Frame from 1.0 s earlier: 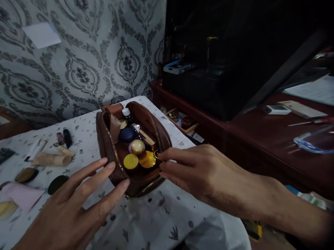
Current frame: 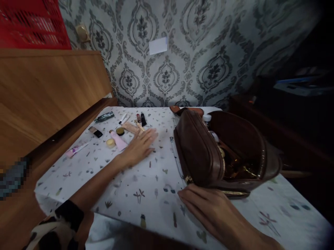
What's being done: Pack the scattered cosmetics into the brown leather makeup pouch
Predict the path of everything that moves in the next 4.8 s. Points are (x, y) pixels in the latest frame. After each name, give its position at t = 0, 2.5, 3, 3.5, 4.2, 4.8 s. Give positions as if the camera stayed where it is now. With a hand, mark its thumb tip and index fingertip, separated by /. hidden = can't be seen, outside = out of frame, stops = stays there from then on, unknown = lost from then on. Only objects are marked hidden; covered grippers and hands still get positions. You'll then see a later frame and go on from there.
foundation bottle with black cap: (95, 132) (95, 132) (95, 132) (94, 131) (92, 130) (99, 142)
left hand: (153, 147)/(157, 135) (114, 129)/(118, 128) (118, 127)/(118, 130) (99, 126)/(103, 125) (97, 135)/(95, 129) (98, 146)/(98, 143)
right hand: (187, 193)/(180, 201) (213, 113)/(205, 107) (198, 125)/(189, 120) (209, 114)/(205, 108) (133, 168)/(126, 170) (134, 170)/(128, 171)

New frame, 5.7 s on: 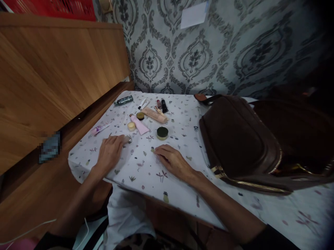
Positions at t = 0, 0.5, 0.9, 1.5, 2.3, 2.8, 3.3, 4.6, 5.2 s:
foundation bottle with black cap: (126, 140) (129, 153) (131, 158) (169, 142) (171, 143) (172, 144) (188, 135) hidden outside
left hand: (122, 142)/(124, 137) (124, 158)/(127, 150) (126, 164)/(129, 154) (173, 137)/(171, 133) (172, 128)/(169, 130) (171, 131)/(169, 132) (180, 139)/(176, 133) (291, 108)/(275, 110) (275, 120)/(255, 126)
right hand: (159, 154)/(152, 154) (158, 155)/(152, 154) (157, 157)/(151, 152) (163, 146)/(163, 142) (165, 144)/(166, 145) (166, 145)/(167, 144) (184, 134)/(181, 130) outside outside

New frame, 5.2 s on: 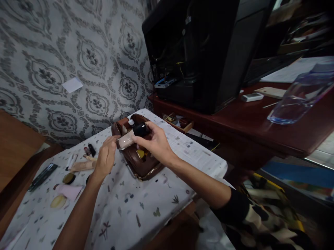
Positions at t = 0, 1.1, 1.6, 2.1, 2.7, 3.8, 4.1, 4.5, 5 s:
foundation bottle with black cap: (131, 137) (138, 141) (139, 140) (140, 139) (131, 131) (129, 128) (128, 128) (125, 131) (125, 135)
left hand: (114, 140)/(123, 141) (123, 146)/(125, 150) (124, 134)/(125, 127) (124, 138)/(124, 135) (127, 143)/(125, 140) (117, 135)/(125, 125) (127, 134)/(130, 122) (124, 135)/(128, 126) (120, 135)/(126, 126)
right hand: (131, 135)/(138, 130) (137, 144)/(137, 139) (138, 143)/(139, 140) (139, 142)/(138, 139) (131, 133)/(129, 128) (132, 127)/(129, 121) (130, 131)/(126, 123) (129, 134)/(128, 132) (131, 140)/(132, 140)

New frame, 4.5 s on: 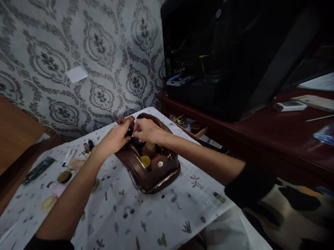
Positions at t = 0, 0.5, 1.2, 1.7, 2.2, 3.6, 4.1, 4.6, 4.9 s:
foundation bottle with black cap: (130, 132) (130, 136) (126, 131) (123, 134) (124, 130) hidden hidden hidden hidden
left hand: (128, 137)/(133, 127) (124, 137)/(131, 126) (122, 130)/(128, 127) (117, 133)/(123, 128) (118, 132)/(123, 124) (119, 134)/(125, 133) stops
right hand: (135, 137)/(133, 135) (136, 144)/(136, 144) (129, 137)/(129, 134) (128, 137)/(125, 132) (129, 136)/(125, 129) (137, 145)/(133, 144) (137, 150)/(133, 152) (136, 152)/(135, 151) (131, 134)/(131, 136)

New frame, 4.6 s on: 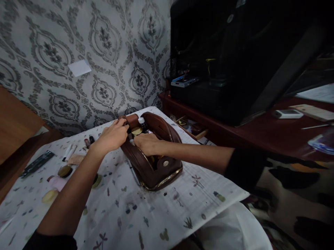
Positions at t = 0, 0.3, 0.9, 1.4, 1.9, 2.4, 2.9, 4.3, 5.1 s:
dark green flat cosmetic case: (38, 163) (38, 163) (38, 163) (38, 163) (38, 163) (38, 163) (38, 163) (38, 163) (46, 156)
left hand: (124, 132)/(129, 131) (125, 131)/(129, 129) (129, 131)/(131, 127) (125, 124)/(125, 118) (123, 122)/(124, 117) (122, 123)/(123, 118) (120, 144)/(119, 133) (50, 161)/(47, 159) (47, 157)/(41, 152)
right hand: (140, 150)/(138, 149) (136, 132)/(135, 134) (132, 125)/(132, 128) (133, 126)/(130, 128) (134, 129)/(129, 126) (134, 121)/(130, 117) unknown

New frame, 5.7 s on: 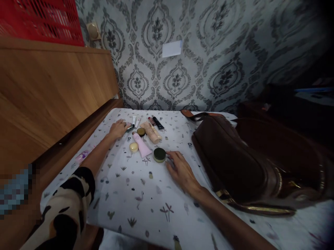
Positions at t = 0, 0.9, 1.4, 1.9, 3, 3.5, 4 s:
dark green flat cosmetic case: (129, 128) (121, 152) (137, 167) (141, 179) (161, 167) (167, 169) (174, 193)
left hand: (130, 125)/(127, 125) (122, 152)/(121, 148) (137, 175)/(139, 163) (137, 192)/(137, 174) (175, 181)/(166, 163) (174, 186)/(171, 169) (172, 205)/(179, 186)
right hand: (167, 162)/(164, 154) (167, 163)/(163, 155) (165, 165)/(162, 164) (161, 169)/(158, 169) unknown

